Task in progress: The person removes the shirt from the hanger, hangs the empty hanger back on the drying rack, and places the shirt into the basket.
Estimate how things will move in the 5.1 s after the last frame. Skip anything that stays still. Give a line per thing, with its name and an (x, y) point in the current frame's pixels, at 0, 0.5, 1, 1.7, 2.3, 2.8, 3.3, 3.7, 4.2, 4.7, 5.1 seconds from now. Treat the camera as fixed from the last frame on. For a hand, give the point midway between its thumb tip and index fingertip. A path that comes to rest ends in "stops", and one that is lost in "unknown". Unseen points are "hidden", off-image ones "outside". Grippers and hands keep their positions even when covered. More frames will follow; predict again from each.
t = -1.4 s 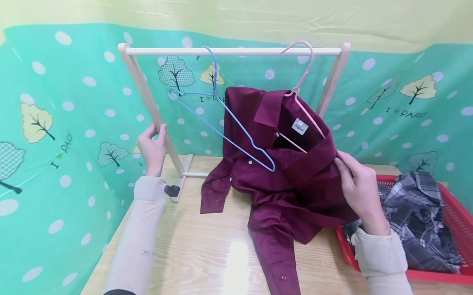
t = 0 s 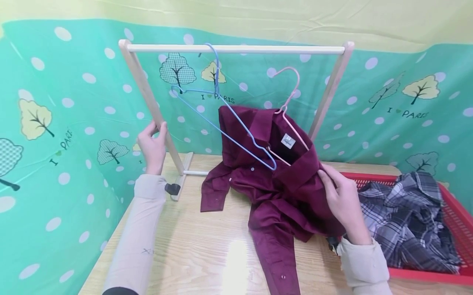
maroon button-up shirt: (276, 187) (272, 191) (268, 195) (264, 199) (265, 200) (265, 201) (265, 202) (264, 205) stops
pink wire hanger: (279, 130) (268, 140) (260, 152) (248, 165) (248, 166) (247, 167) (245, 169) (242, 172) stops
left hand: (161, 120) (161, 120) (160, 121) (160, 120) (149, 119) (175, 145) (200, 167) (201, 174) (202, 171) (208, 170) (215, 168)
right hand: (318, 169) (307, 177) (296, 186) (288, 197) (288, 198) (287, 200) (287, 201) (285, 203) (284, 203) (283, 204) (280, 205)

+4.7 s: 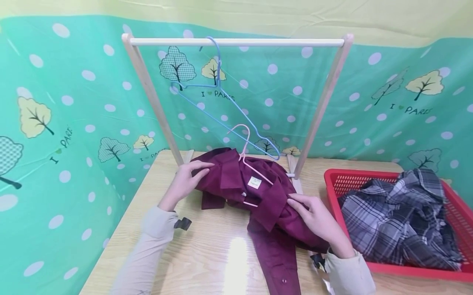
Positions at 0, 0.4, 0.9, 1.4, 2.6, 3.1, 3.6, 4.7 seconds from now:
left hand: (209, 168) (216, 166) (224, 165) (229, 168) (231, 169) (229, 169) (228, 167) (226, 166)
right hand: (284, 202) (281, 203) (281, 205) (279, 205) (261, 195) (269, 200) (277, 205) (287, 204)

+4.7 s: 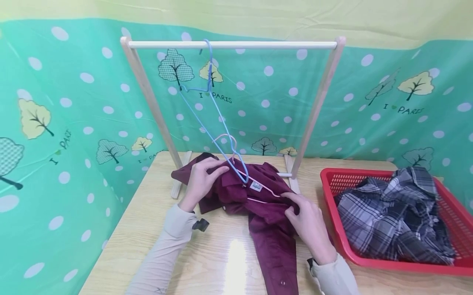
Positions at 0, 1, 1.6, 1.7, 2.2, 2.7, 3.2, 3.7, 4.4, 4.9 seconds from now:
pink wire hanger: (236, 172) (237, 171) (235, 169) (235, 168) (237, 171) (237, 172) (234, 172) (231, 171) (229, 169) (228, 167)
left hand: (224, 166) (225, 167) (223, 164) (223, 164) (224, 165) (225, 167) (221, 169) (218, 167) (216, 163) (214, 160)
right hand: (284, 202) (293, 198) (299, 196) (296, 195) (294, 195) (300, 193) (301, 192) (298, 190) (296, 190) (293, 189)

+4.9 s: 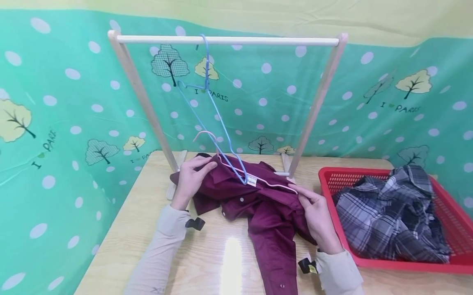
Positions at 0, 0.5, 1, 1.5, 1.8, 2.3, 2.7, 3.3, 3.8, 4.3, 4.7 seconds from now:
pink wire hanger: (225, 167) (225, 167) (226, 168) (227, 167) (227, 167) (229, 167) (230, 167) (232, 167) (237, 166) (243, 165) (247, 164)
left hand: (211, 161) (210, 162) (214, 162) (214, 162) (215, 162) (218, 163) (220, 162) (216, 161) (212, 162) (210, 163) (206, 164)
right hand: (292, 189) (290, 191) (285, 193) (290, 194) (289, 190) (280, 191) (278, 190) (285, 188) (290, 186) (298, 188) (302, 187)

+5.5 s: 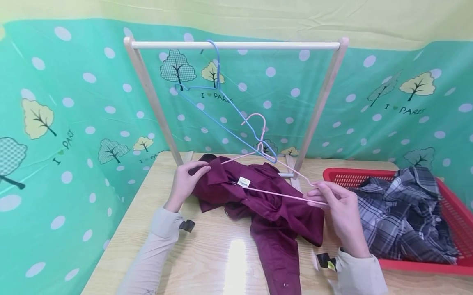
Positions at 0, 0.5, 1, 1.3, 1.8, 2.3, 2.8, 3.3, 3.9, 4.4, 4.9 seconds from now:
pink wire hanger: (259, 163) (267, 162) (278, 159) (281, 158) (284, 156) (288, 154) (285, 156) (284, 156) (283, 156) (280, 154) (277, 152)
left hand: (206, 165) (198, 167) (194, 169) (193, 172) (194, 171) (192, 167) (176, 140) (154, 121) (163, 119) (164, 123) (164, 123)
right hand: (315, 185) (324, 184) (334, 184) (337, 184) (340, 183) (343, 182) (341, 184) (339, 183) (337, 183) (333, 181) (331, 179)

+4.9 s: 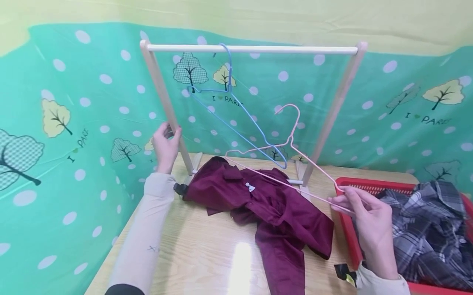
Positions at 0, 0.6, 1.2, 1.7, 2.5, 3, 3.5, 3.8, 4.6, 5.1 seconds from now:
pink wire hanger: (287, 158) (289, 157) (297, 148) (304, 137) (317, 118) (319, 112) (314, 111) (308, 117) (308, 116) (311, 113)
right hand: (344, 190) (344, 188) (353, 183) (363, 176) (379, 168) (376, 160) (370, 157) (362, 159) (355, 162) (354, 167)

